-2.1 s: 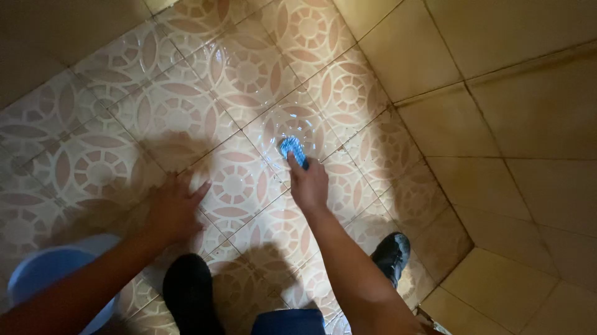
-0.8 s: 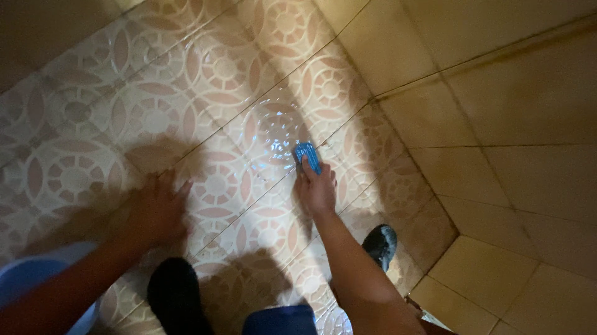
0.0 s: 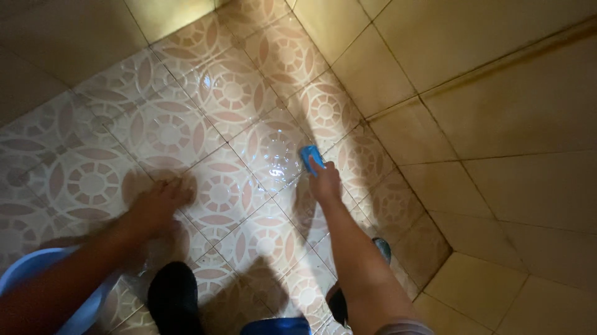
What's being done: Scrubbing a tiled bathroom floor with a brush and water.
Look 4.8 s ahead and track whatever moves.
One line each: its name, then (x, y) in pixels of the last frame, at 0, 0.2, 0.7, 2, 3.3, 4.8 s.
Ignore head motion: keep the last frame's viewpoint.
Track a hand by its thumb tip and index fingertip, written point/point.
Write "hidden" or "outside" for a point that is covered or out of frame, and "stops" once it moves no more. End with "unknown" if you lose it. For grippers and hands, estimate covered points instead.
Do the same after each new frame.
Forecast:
blue scrub brush: (312, 160) (329, 155) (462, 162) (366, 204) (351, 183) (324, 197)
left hand: (179, 223)/(191, 192) (179, 219)/(189, 194) (195, 171)/(195, 132) (245, 230)/(219, 195) (253, 227)/(229, 194) (259, 231)/(233, 194)
right hand: (311, 176)/(309, 159) (332, 171)/(329, 149) (469, 185)/(465, 153) (363, 219)/(365, 201) (350, 197)/(347, 182) (329, 211)/(321, 198)

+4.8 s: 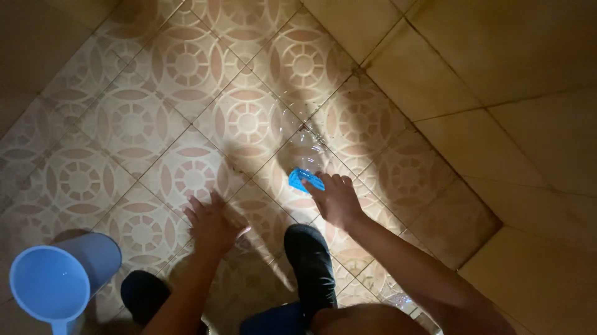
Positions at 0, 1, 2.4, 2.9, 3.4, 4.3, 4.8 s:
blue scrub brush: (307, 182) (268, 163) (324, 142) (335, 122) (355, 147) (393, 117) (390, 135)
left hand: (244, 225)/(212, 190) (237, 225)/(203, 189) (262, 217)/(252, 180) (266, 217)/(252, 177) (277, 204)/(254, 167) (281, 201)/(256, 167) (282, 201)/(256, 168)
right hand: (314, 198)/(304, 184) (278, 177)/(267, 166) (326, 162)/(324, 144) (335, 141)/(331, 124) (355, 166)/(352, 142) (383, 135)/(389, 114) (386, 151)/(388, 131)

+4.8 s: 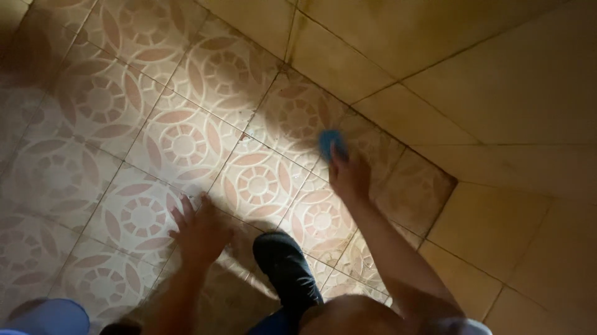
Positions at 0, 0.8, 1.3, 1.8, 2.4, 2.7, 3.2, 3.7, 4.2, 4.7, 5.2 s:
blue scrub brush: (332, 147) (336, 128) (349, 129) (333, 149) (323, 156) (325, 134) (312, 124) (298, 134) (297, 153) (306, 151) (290, 115)
left hand: (236, 227)/(203, 197) (230, 226)/(198, 195) (231, 233)/(199, 196) (239, 232)/(200, 198) (235, 229)/(203, 197) (226, 235)/(203, 196) (233, 236)/(208, 202) (231, 243)/(208, 201) (230, 226)/(194, 192) (218, 223)/(184, 193) (226, 227)/(188, 195)
right hand: (330, 163)/(329, 144) (332, 144)/(334, 125) (346, 147)/(347, 127) (330, 166)/(330, 148) (321, 170)/(320, 154) (321, 153)/(323, 132) (313, 140)/(309, 124) (296, 147)/(292, 130) (296, 172)/(291, 152) (305, 168)/(301, 147) (293, 124)/(298, 114)

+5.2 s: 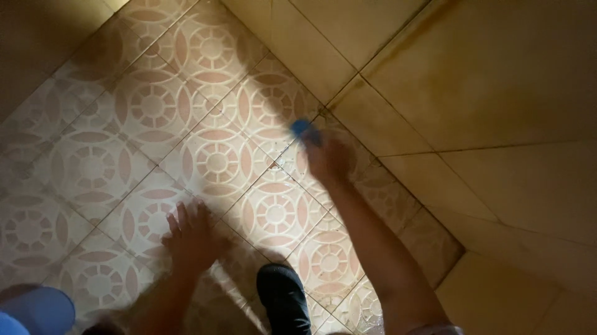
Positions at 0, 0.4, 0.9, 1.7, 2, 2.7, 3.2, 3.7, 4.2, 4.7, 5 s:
blue scrub brush: (306, 134) (308, 154) (305, 125) (298, 152) (287, 120) (288, 143) (277, 155) (256, 138) (236, 171) (246, 198) (219, 171)
left hand: (232, 236)/(200, 202) (221, 236)/(193, 200) (225, 238)/(190, 202) (219, 233)/(187, 201) (220, 235)/(189, 201) (218, 233)/(179, 201) (197, 217)/(156, 205) (199, 221)/(159, 204) (231, 236)/(203, 201) (230, 237)/(191, 204) (227, 238)/(186, 208)
right hand: (308, 143)/(313, 134) (309, 173)/(304, 154) (303, 142)/(302, 124) (301, 171)/(309, 158) (291, 140)/(285, 123) (289, 160)/(284, 142) (280, 174)/(275, 156) (260, 156)/(254, 136) (242, 183)/(233, 169) (252, 213)/(240, 198) (228, 186)/(215, 172)

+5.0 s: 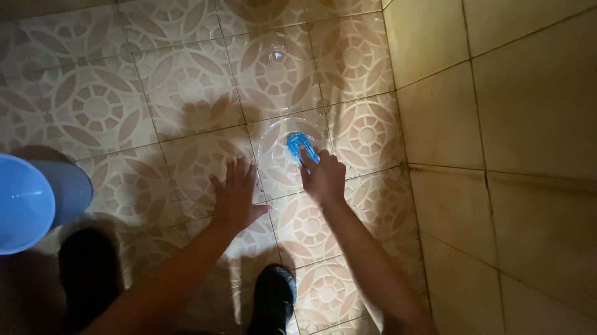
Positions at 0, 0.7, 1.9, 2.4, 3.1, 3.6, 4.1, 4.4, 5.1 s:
blue scrub brush: (302, 151) (276, 162) (328, 178) (361, 192) (391, 180) (401, 221) (419, 215) (425, 230) (434, 234)
left hand: (267, 210)/(254, 164) (265, 208)/(248, 163) (271, 220)/(278, 187) (287, 231)/(280, 181) (279, 229)/(282, 184) (277, 233)/(274, 180) (291, 233)/(276, 180) (282, 235)/(280, 185) (281, 236)/(274, 183)
right hand: (301, 168)/(299, 150) (283, 182)/(275, 165) (324, 196)/(326, 177) (355, 211)/(359, 192) (384, 191)/(392, 177) (389, 234)/(400, 217) (408, 232)/(421, 212) (414, 244)/(425, 226) (419, 246)/(432, 232)

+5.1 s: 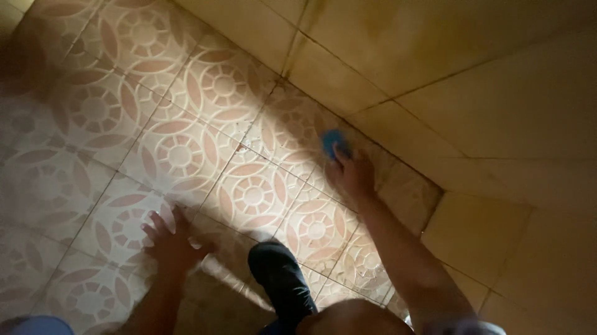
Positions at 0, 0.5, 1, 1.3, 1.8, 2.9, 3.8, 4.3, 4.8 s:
blue scrub brush: (336, 146) (362, 182) (369, 166) (343, 185) (320, 187) (284, 176) (248, 188) (241, 195) (228, 179)
left hand: (217, 245)/(174, 207) (220, 245)/(176, 207) (215, 242)/(174, 207) (211, 244)/(177, 206) (223, 241)/(188, 204) (219, 242)/(186, 213) (218, 246)/(188, 213) (217, 248)/(187, 213) (216, 245)/(180, 213)
right hand: (332, 164)/(333, 145) (357, 200)/(362, 183) (361, 182)/(371, 166) (340, 202)/(341, 183) (319, 203)/(317, 189) (286, 194)/(280, 177) (241, 192)/(253, 185) (248, 214)/(238, 200) (232, 197)/(223, 178)

